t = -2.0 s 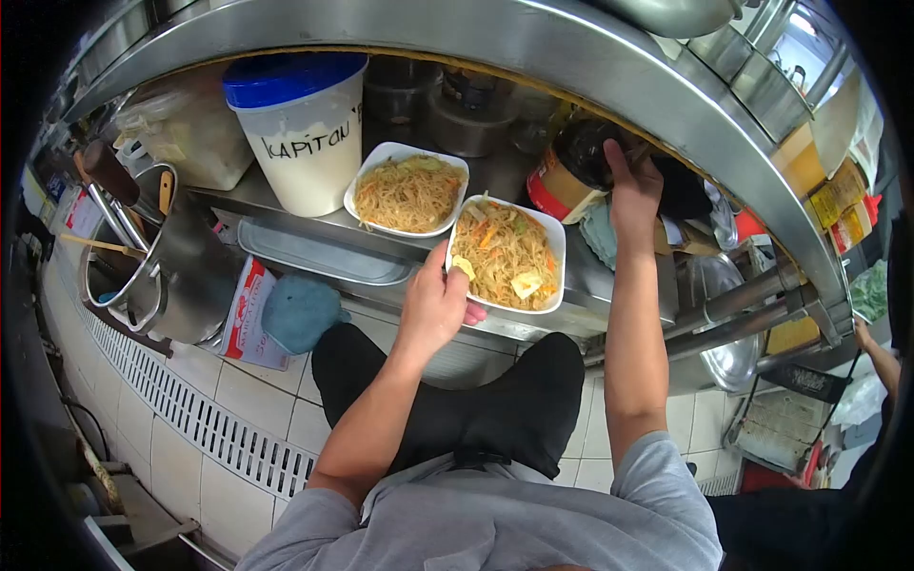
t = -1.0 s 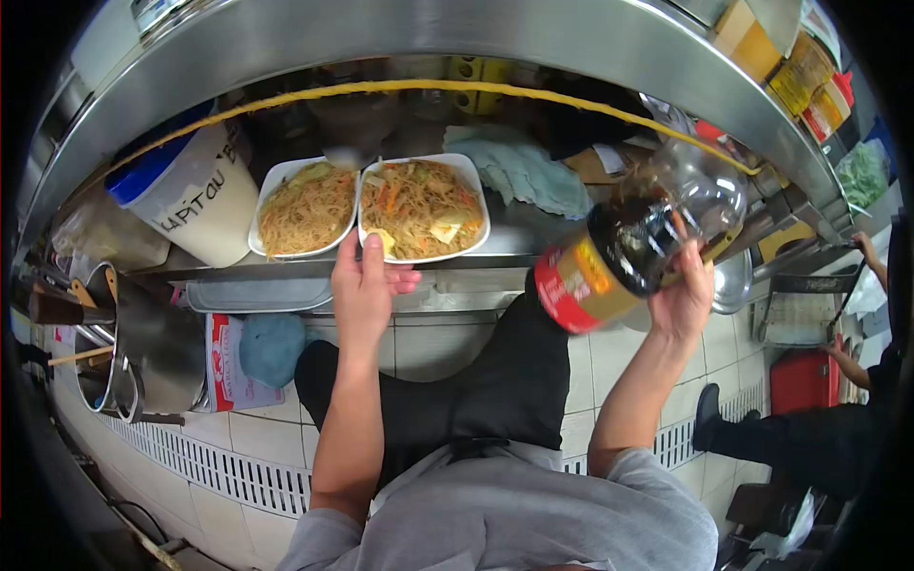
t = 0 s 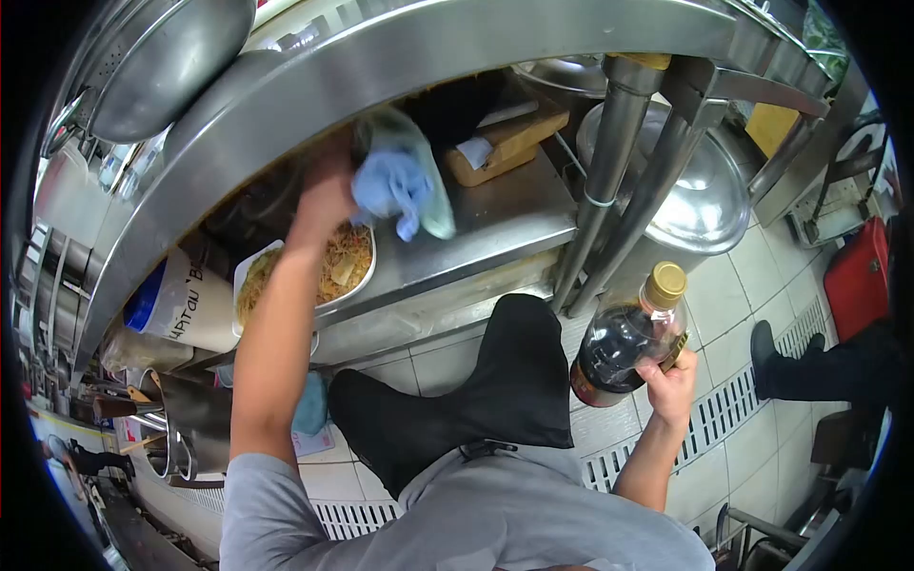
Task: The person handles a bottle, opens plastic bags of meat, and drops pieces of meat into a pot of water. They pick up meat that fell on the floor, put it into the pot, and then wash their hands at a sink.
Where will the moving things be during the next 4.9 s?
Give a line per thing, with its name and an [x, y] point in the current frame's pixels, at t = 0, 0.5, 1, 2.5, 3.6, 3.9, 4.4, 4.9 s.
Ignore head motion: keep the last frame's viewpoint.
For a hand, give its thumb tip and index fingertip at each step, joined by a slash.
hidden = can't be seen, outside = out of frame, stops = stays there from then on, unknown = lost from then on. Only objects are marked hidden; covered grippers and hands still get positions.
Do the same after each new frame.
dark sauce bottle with gold cap: [628, 340] [619, 353] [596, 354] [364, 235] hidden hidden hidden hidden
blue-green cloth: [400, 178] [457, 134] [509, 99] hidden hidden hidden hidden hidden
left hand: [366, 154]/[372, 133] [395, 55]/[393, 27] [446, 93]/[446, 68] [232, 528]/[226, 510] unknown
right hand: [639, 364]/[643, 348] [629, 377]/[631, 362] [603, 382]/[614, 370] [325, 261]/[350, 191] unknown

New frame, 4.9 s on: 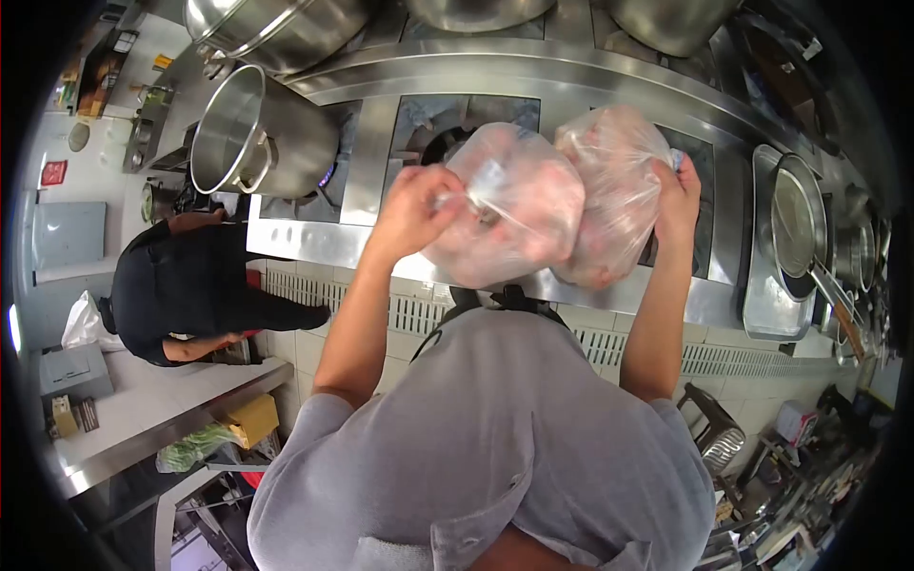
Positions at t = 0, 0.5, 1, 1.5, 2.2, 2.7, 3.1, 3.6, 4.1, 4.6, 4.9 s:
left hand: [458, 197]/[453, 189] [474, 217]/[469, 203] [482, 201]/[481, 196] [487, 201]/[488, 198] [492, 216]/[482, 206] [486, 207]/[486, 191] [509, 204]/[500, 187] [493, 216]/[480, 210] [473, 259]/[457, 257] [467, 144]/[463, 141] [457, 73]/[453, 76]
right hand: [654, 157]/[654, 144] [620, 225]/[649, 199] [520, 216]/[526, 207] [521, 207]/[524, 202] [650, 221]/[656, 213] [551, 221]/[556, 201] [534, 141]/[534, 129] [535, 104]/[533, 98] [561, 92]/[561, 89] [475, 241]/[482, 212] [517, 242]/[542, 246]

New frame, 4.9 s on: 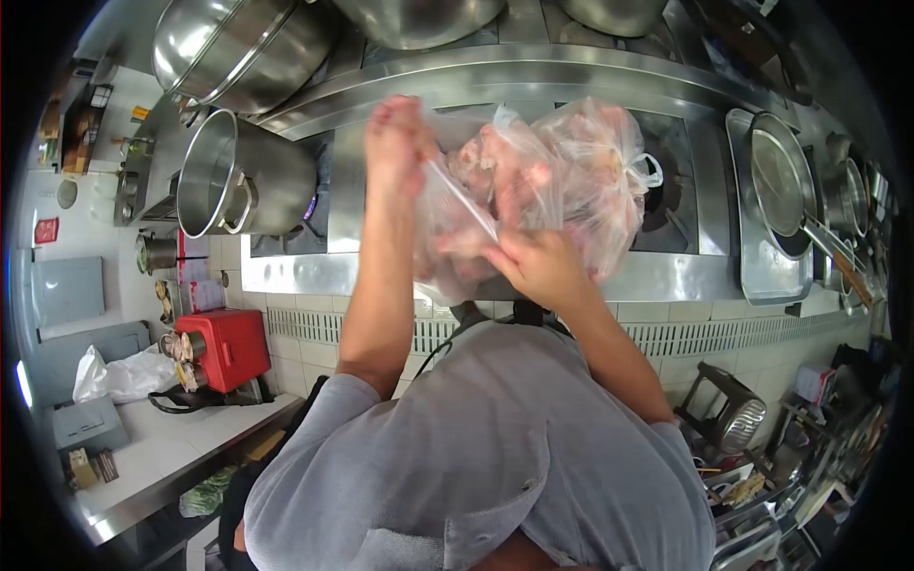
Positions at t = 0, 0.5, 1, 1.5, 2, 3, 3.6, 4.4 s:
clear plastic bag of meat: [486, 200] [476, 228] [491, 230] [465, 232] [477, 229] [483, 244] [475, 244] [459, 232]
large raw meat bone: hidden hidden hidden hidden hidden [444, 239] [399, 243] [337, 259]
left hand: [410, 90]/[406, 94] [396, 178]/[379, 157] [409, 234]/[412, 238] [378, 188]/[376, 181] [388, 191]/[388, 183] [458, 212]/[444, 186] [407, 232]/[393, 183] [351, 247]/[322, 207]
right hand: [491, 245]/[518, 246] [535, 281]/[552, 279] [415, 263]/[462, 228] [407, 256]/[440, 232] [435, 257]/[458, 230] [464, 207]/[470, 173] [466, 204]/[478, 166] [461, 201]/[478, 180]

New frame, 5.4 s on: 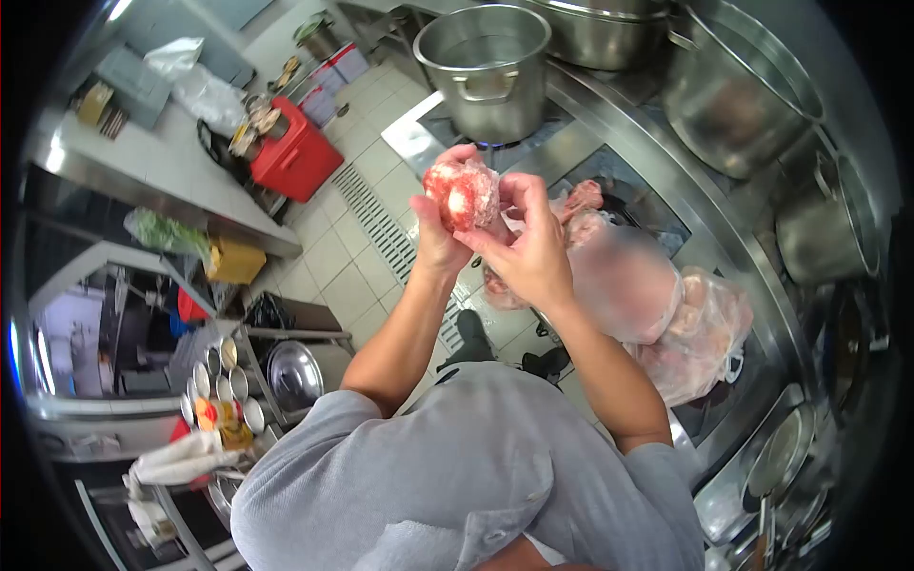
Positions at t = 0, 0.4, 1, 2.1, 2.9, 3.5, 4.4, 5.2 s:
large raw meat bone: [471, 214] [345, 292] [225, 296] [216, 191] [200, 200] [227, 178] [205, 207] [200, 208]
thin clear plastic wrap: hidden hidden [228, 309] [220, 204] [201, 209] [189, 207] [206, 208] [203, 217]
left hand: [401, 202]/[474, 148] [322, 240]/[333, 239] [195, 293]/[195, 290] [213, 195]/[206, 192] [190, 204]/[196, 204] [189, 207]/[190, 208] [184, 215]/[189, 217] [192, 217]/[193, 216]
right hand: [463, 236]/[494, 186] [348, 314]/[328, 253] [229, 305]/[219, 279] [218, 192]/[213, 184] [204, 205]/[203, 201] [225, 184]/[224, 177] [218, 209]/[219, 203] [206, 214]/[205, 211]

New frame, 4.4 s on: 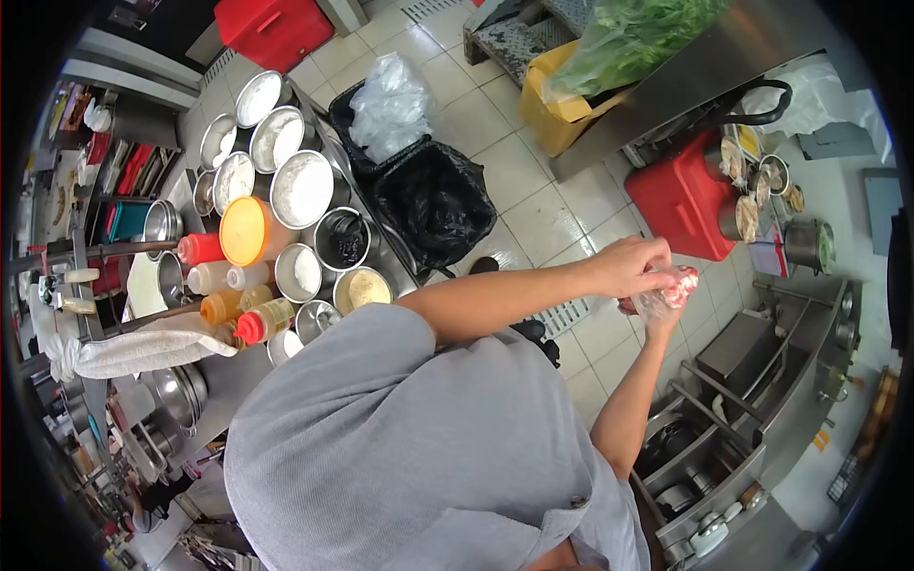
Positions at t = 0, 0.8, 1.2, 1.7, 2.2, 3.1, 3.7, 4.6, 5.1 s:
large raw meat bone: [661, 290] [666, 279] [693, 304] [651, 312] [625, 174] [619, 187] [619, 198] [644, 282] [599, 400]
thin clear plastic wrap: [657, 297] [644, 287] [611, 243] hidden hidden hidden hidden hidden hidden
crumpled black plastic bag: [436, 207] [436, 207] [436, 207] [436, 207] [441, 201] [315, 72] [370, 90] [383, 140] [425, 170]
trash bin with black liner: [434, 204] [434, 204] [434, 204] [434, 204] [434, 204] [434, 204] [434, 204] [440, 211] [476, 240]
trash bin with black liner: [368, 131] [368, 131] [368, 131] [368, 131] [368, 131] [368, 131] [372, 123] [377, 109] [424, 135]
crumpled translucent plastic bag: [390, 107] [390, 107] [390, 107] [390, 107] [390, 107] [390, 107] [390, 107] [390, 107] [458, 121]
crumpled white plastic bag: hidden hidden hidden hidden hidden hidden [438, 204] [438, 204] [469, 229]
left hand: [669, 275]/[660, 264] [657, 268]/[657, 269] [594, 166]/[592, 171] [361, 79]/[367, 79] [456, 243]/[427, 214] [260, 63]/[270, 53] [382, 96]/[377, 91] [410, 163]/[400, 157] [463, 188]/[451, 180]
right hand: [649, 277]/[659, 269] [648, 272]/[658, 260] [695, 297]/[709, 290] [647, 304]/[658, 296] [631, 177]/[647, 167] [630, 185]/[641, 169] [627, 196]/[639, 182] [645, 287]/[660, 277] [602, 402]/[618, 401]

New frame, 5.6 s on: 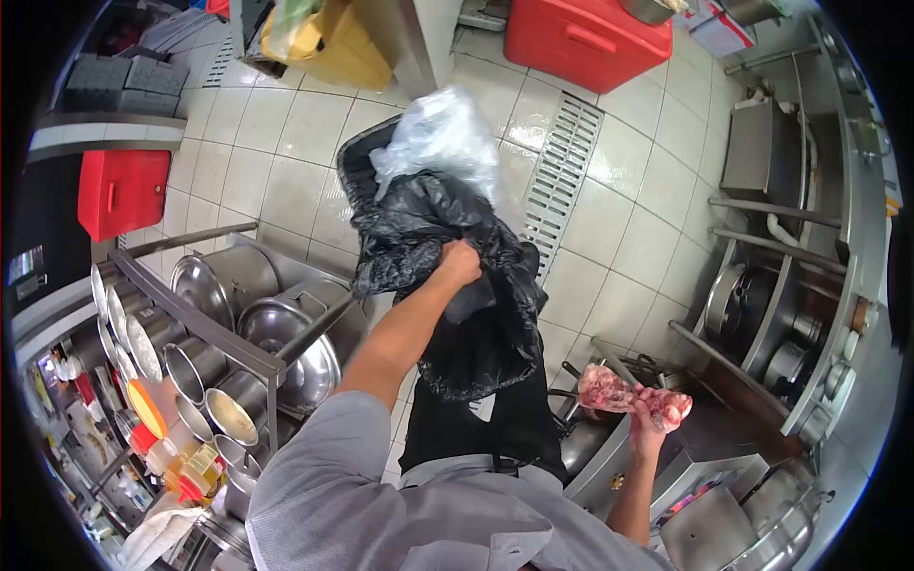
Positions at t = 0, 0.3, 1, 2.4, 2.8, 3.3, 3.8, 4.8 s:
large raw meat bone: [634, 398] [660, 375] [661, 366] [637, 372] [642, 370] [625, 383] [655, 376] [626, 391]
crumpled black plastic bag: [414, 228] [474, 172] [496, 104] [490, 90] [490, 90] [490, 90] [490, 90] hidden
trash bin with black liner: [478, 321] [507, 288] [510, 257] stops
trash bin with black liner: [383, 171] [463, 111] [560, 71] stops
crumpled translucent plastic bag: [443, 140] [510, 108] [576, 108] [564, 116] [600, 95] [600, 95] [600, 95] [557, 110]
crumpled white plastic bag: [471, 300] [502, 267] [517, 213] [517, 213] [517, 213] [508, 244] [544, 204] [483, 150]
left hand: [474, 264]/[468, 253] [511, 225]/[509, 216] [503, 139]/[497, 137] [540, 105]/[548, 89] [554, 125]/[563, 104] [495, 231]/[484, 229] [517, 202]/[518, 194] [509, 153]/[509, 140]
right hand: [636, 401]/[656, 390] [662, 373]/[679, 363] [659, 369]/[686, 361] [632, 374]/[643, 372] [639, 372]/[648, 367] [623, 383]/[643, 381] [648, 376]/[660, 373] [620, 393]/[631, 388]

